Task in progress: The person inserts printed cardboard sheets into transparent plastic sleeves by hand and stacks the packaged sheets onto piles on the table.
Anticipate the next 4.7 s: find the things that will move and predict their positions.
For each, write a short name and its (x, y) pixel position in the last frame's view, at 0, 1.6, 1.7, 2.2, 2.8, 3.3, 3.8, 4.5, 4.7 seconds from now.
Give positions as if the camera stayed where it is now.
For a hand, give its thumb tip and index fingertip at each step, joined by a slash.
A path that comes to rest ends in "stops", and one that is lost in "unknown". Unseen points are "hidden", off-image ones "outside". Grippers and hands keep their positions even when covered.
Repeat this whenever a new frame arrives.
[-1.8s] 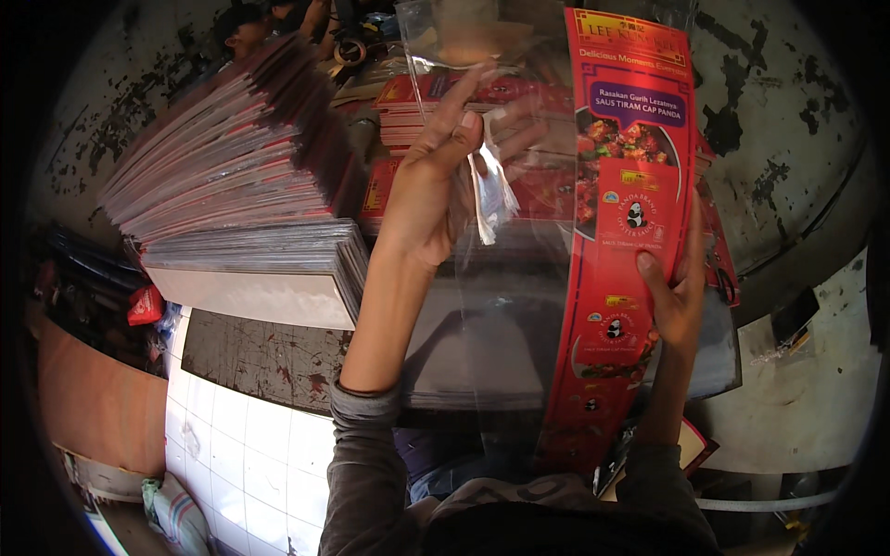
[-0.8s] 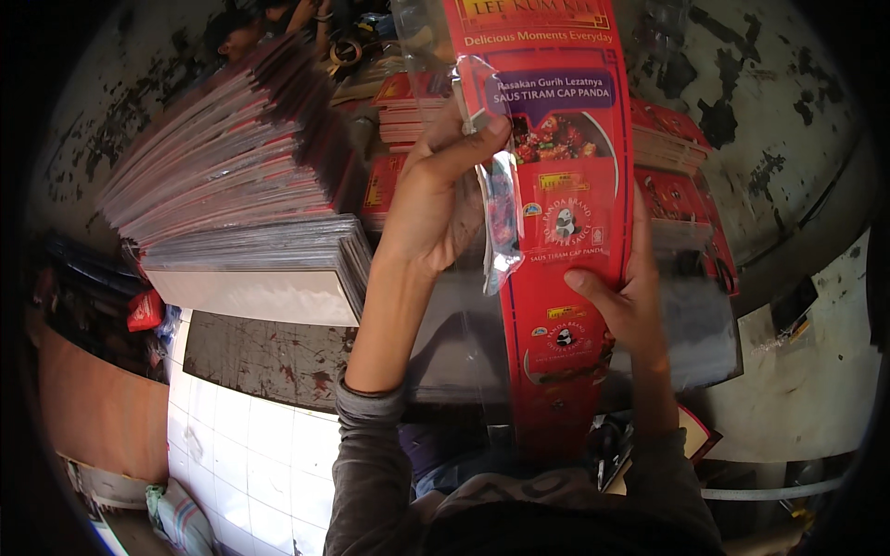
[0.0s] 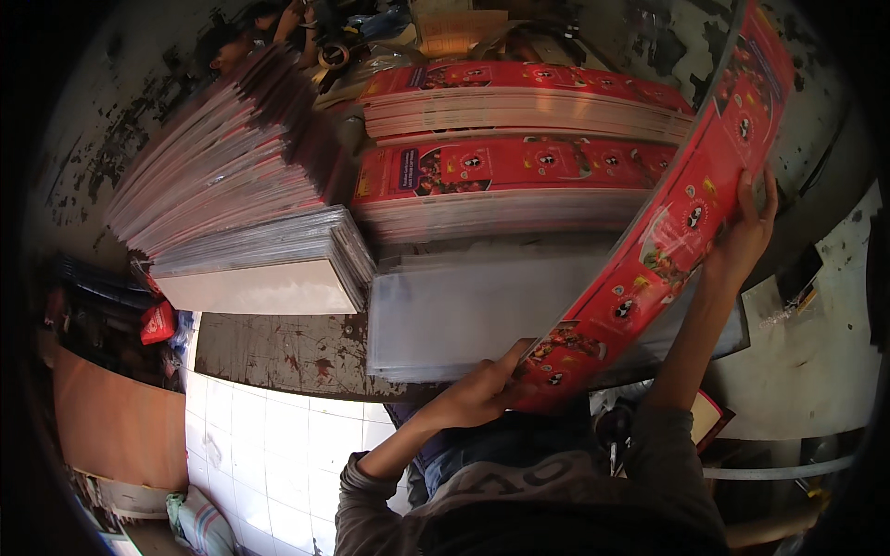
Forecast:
red printed cardboard sheet: (670, 243) (566, 275) (566, 277) (562, 284) (540, 170) (535, 168) (520, 163) stops
transparent plastic sleeve: (665, 243) (566, 275) (566, 277) (562, 284) (540, 170) (535, 168) (520, 163) stops
left hand: (534, 388)/(539, 332) (422, 269)/(413, 271) (421, 270)/(411, 273) (420, 284)/(410, 283) (457, 185)/(441, 142) (481, 210)/(465, 162) (466, 207)/(435, 161) (461, 205)/(431, 164) (460, 205)/(429, 166)
right hand: (746, 172)/(761, 163) (690, 269)/(701, 247) (691, 268)/(700, 248) (695, 260)/(697, 253) (602, 182)/(601, 155) (594, 183)/(590, 150) (558, 90)/(565, 74) (575, 112)/(578, 85) (578, 108)/(579, 85)

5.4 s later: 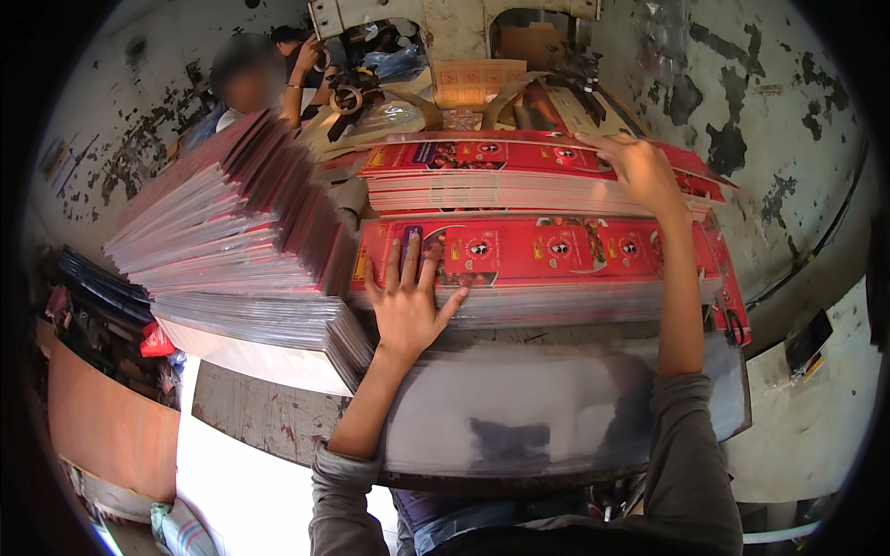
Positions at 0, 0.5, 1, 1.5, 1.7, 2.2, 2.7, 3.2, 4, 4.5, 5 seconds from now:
red printed cardboard sheet: (535, 139) (599, 82) (585, 95) (614, 112) (610, 106) (598, 123) (586, 408) (583, 410) (586, 401) (617, 244) (345, 180)
left hand: (460, 287)/(435, 243) (464, 287)/(438, 244) (462, 286)/(436, 241) (462, 285)/(437, 242) (460, 284)/(437, 242) (449, 295)/(429, 254) (415, 398)/(419, 359) (411, 406)/(409, 377) (393, 421)/(404, 403) (407, 407)/(418, 394) (445, 406)/(427, 400)
right hand: (609, 166)/(585, 140) (708, 129)/(693, 89) (708, 126)/(699, 89) (720, 128)/(723, 98) (726, 129)/(722, 95) (770, 150)/(745, 78) (640, 455)/(656, 397) (613, 445)/(642, 378) (626, 404)/(651, 340) (699, 272)/(706, 261) (317, 81)/(360, 96)

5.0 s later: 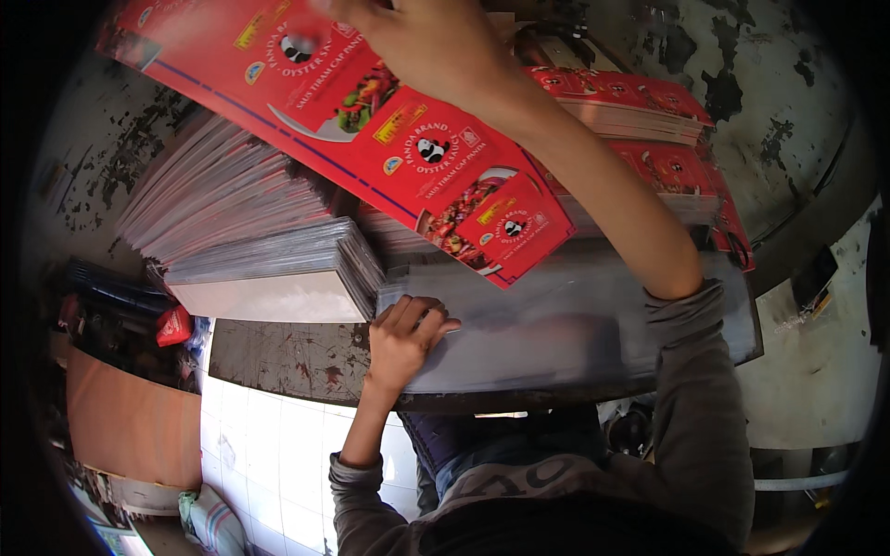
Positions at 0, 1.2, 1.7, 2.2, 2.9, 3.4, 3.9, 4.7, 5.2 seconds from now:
red printed cardboard sheet: (348, 97) (577, 248) (575, 251) (570, 249) (573, 270) (554, 297) (570, 294) (561, 282) (557, 312)
transparent plastic sleeve: (556, 327) (542, 326) (544, 326) (544, 324) (541, 313) (551, 314) (568, 304) (562, 288) (557, 315)
left hand: (455, 324)/(437, 318) (420, 309)/(390, 269) (405, 306)/(410, 296) (403, 304)/(410, 297) (398, 304)/(414, 300) (419, 296)/(395, 254) (471, 342)/(467, 285) (456, 313)/(432, 251) (451, 312)/(428, 265)
right hand: (324, 14)/(358, 25) (636, 240)/(655, 228) (638, 244)/(655, 224) (637, 243)/(652, 226) (629, 256)/(640, 238) (589, 288)/(593, 229) (635, 338)/(643, 275) (686, 269)/(693, 238) (686, 282)/(703, 252)

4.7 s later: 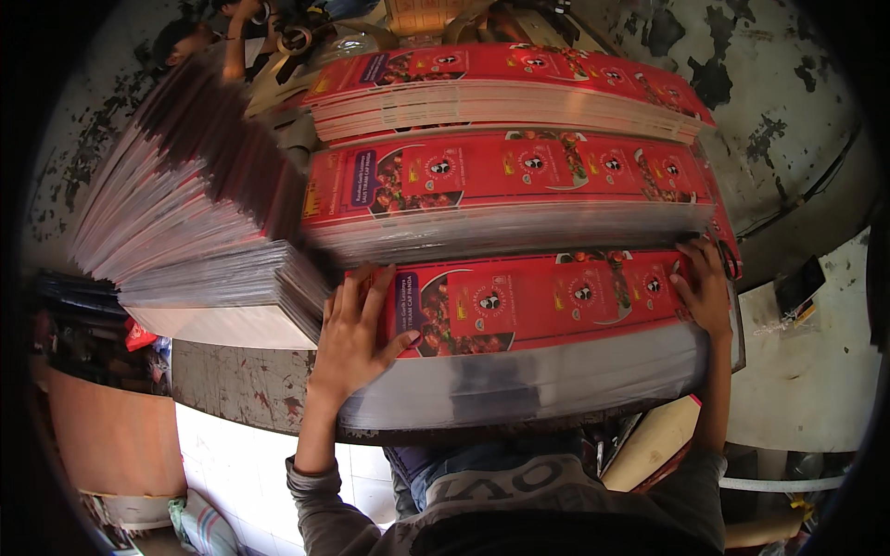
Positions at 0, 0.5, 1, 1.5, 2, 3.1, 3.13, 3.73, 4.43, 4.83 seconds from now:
red printed cardboard sheet: (535, 299) (530, 331) (531, 329) (534, 334) (513, 162) (503, 166) stops
transparent plastic sleeve: (535, 303) (530, 331) (531, 329) (534, 332) (513, 159) (503, 166) stops
left hand: (417, 336)/(387, 267) (412, 334)/(383, 282) (392, 311)/(375, 297) (383, 298)/(369, 300) (337, 151)/(314, 135) (426, 224)/(392, 173) (425, 224)/(392, 173) (424, 223)/(392, 170) (431, 221)/(394, 173) (431, 218)/(395, 170)
right hand: (672, 280)/(682, 247) (670, 292)/(691, 262) (676, 278)/(694, 269) (680, 269)/(694, 268) (672, 127)/(681, 110) (576, 189)/(570, 145) (590, 183)/(584, 143) (676, 171)/(684, 148) (570, 119)/(571, 73) (562, 88)/(568, 58)

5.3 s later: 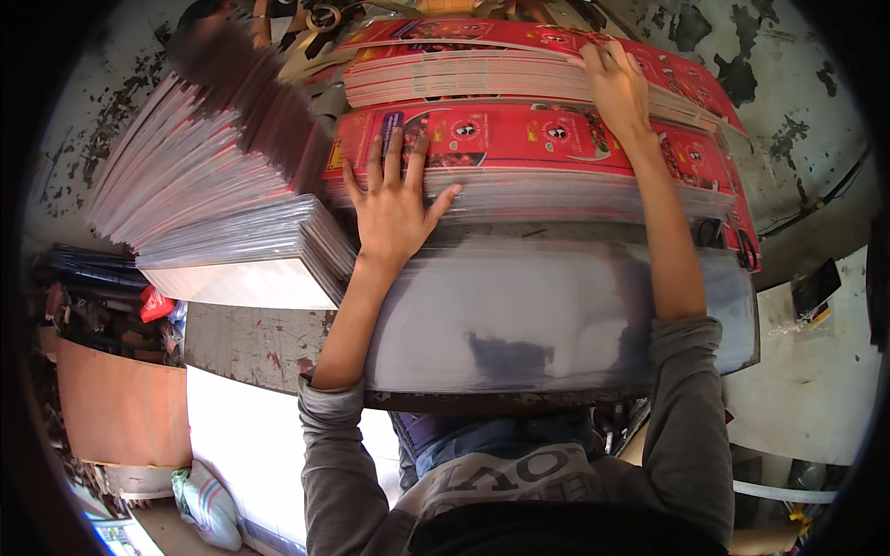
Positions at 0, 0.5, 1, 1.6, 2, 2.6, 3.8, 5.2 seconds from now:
red printed cardboard sheet: (526, 42) (522, 48) (528, 59) (537, 65) (547, 64) (623, 36) (593, 259) (260, 71)
left hand: (453, 185)/(420, 134) (448, 187)/(417, 137) (448, 185)/(417, 137) (445, 187)/(417, 138) (449, 191)/(420, 140) (340, 167)/(363, 148) (409, 300)/(371, 242) (415, 296)/(420, 287)
right hand: (576, 65)/(590, 61) (580, 72)/(594, 58) (587, 86)/(570, 37) (604, 82)/(578, 53) (614, 79)/(591, 53) (764, 65)/outside (669, 263)/(699, 236) outside

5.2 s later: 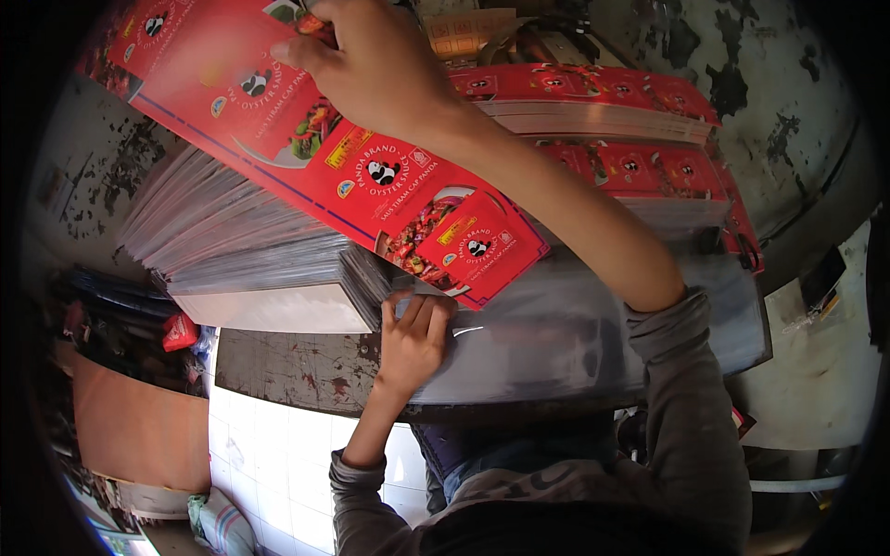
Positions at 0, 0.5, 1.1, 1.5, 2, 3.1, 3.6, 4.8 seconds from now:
red printed cardboard sheet: (306, 118) (367, 204) (584, 260) (570, 253) (569, 253) (579, 253) (581, 252) (578, 289)
transparent plastic sleeve: (556, 334) (560, 347) (548, 344) (535, 328) (536, 328) (532, 327) (530, 324) (549, 304)
left hand: (442, 318)/(446, 308) (431, 316)/(434, 311) (447, 326)/(423, 316) (405, 299)/(398, 295) (408, 282)/(405, 282) (406, 275)/(400, 266) (402, 275)/(395, 264) (410, 272)/(403, 256)
right hand: (283, 53)/(308, 45) (364, 169)/(386, 154) (637, 267)/(655, 245) (634, 272)/(652, 229) (606, 243)/(637, 224) (624, 251)/(649, 227) (622, 247)/(646, 227) (614, 262)/(632, 250)

